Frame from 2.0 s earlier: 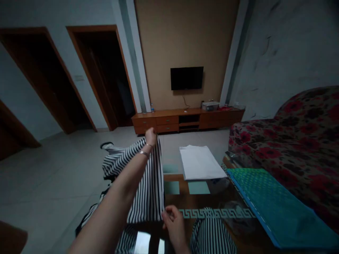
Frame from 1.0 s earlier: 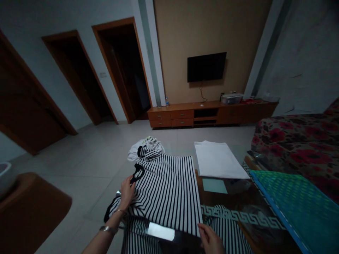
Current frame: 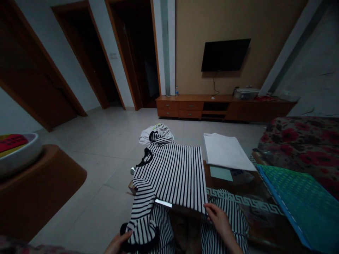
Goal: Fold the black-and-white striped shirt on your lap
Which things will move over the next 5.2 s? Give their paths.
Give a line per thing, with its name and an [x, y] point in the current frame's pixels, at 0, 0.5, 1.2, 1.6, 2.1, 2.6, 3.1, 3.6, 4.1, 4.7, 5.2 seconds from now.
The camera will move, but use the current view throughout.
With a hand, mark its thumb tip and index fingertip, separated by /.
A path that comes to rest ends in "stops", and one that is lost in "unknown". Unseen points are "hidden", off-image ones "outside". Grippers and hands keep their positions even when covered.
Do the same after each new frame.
black-and-white striped shirt: [172, 175] [169, 182] [168, 182] [168, 182] [168, 183] [168, 183] [169, 212] [167, 185] [167, 175] [168, 175] [171, 176]
left hand: [131, 231]/[133, 230] [123, 232]/[122, 234] [126, 199]/[126, 199] [132, 219]/[136, 221] outside outside/[155, 245] outside unknown
right hand: [207, 208]/[203, 206] [210, 218]/[206, 215] [210, 217]/[206, 216] [216, 226]/[207, 216] [212, 226]/[207, 217] [213, 225]/[208, 220] outside [208, 174]/[205, 174] [201, 158]/[199, 159] [199, 156]/[196, 157] [201, 165]/[199, 164]

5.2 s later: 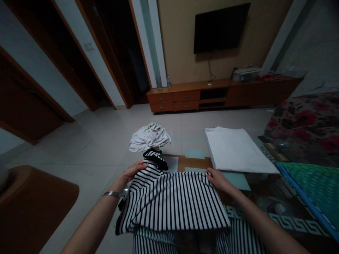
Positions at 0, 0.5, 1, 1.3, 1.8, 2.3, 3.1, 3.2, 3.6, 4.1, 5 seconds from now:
black-and-white striped shirt: [171, 200] [174, 200] [175, 206] [177, 207] [180, 208] [179, 208] [177, 203] [177, 204] [178, 213] [175, 225] [174, 222]
left hand: [148, 167]/[151, 165] [150, 165]/[151, 166] [139, 178]/[137, 178] [138, 188]/[135, 188] [137, 198]/[140, 198] [134, 194]/[130, 195] unknown
right hand: [209, 176]/[205, 175] [211, 179]/[207, 177] [212, 179]/[209, 177] [213, 180]/[209, 178] [214, 182]/[210, 179] [216, 181]/[212, 179] [227, 216]/[233, 214] [225, 222]/[231, 219] [234, 232]/[234, 220] outside/[236, 236] [224, 224]/[220, 211]

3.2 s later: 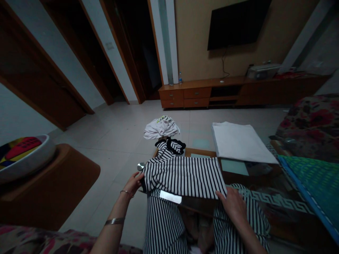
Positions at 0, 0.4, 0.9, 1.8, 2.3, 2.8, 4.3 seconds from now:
black-and-white striped shirt: [183, 176] [184, 180] [180, 188] [180, 185] [181, 186] [191, 196] [181, 187]
right hand: [220, 190]/[225, 190] [226, 195]/[228, 190] [226, 213]/[228, 201] [219, 188]/[216, 181] [213, 173]/[216, 167] [223, 176]/[224, 176] [178, 150]/[176, 148]

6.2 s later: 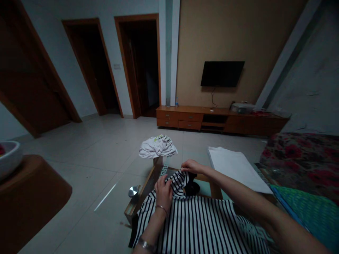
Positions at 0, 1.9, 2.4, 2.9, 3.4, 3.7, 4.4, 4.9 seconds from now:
black-and-white striped shirt: [184, 220] [182, 208] [185, 209] [183, 210] [181, 211] [178, 212] [184, 214] [187, 220]
right hand: [182, 171]/[185, 172] [187, 176]/[183, 171] [180, 180]/[176, 176] [188, 171]/[189, 170] [187, 171]/[188, 169] [189, 171]/[192, 171] [190, 176]/[189, 173] [221, 202]/[221, 197]

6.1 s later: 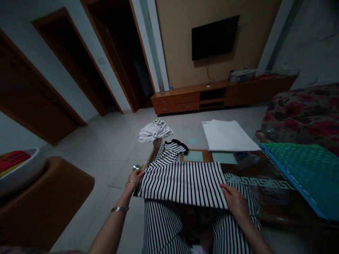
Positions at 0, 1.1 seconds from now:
left hand: [144, 172]/[143, 175] [163, 173]/[164, 168]
right hand: [224, 189]/[220, 186] [205, 177]/[202, 171]

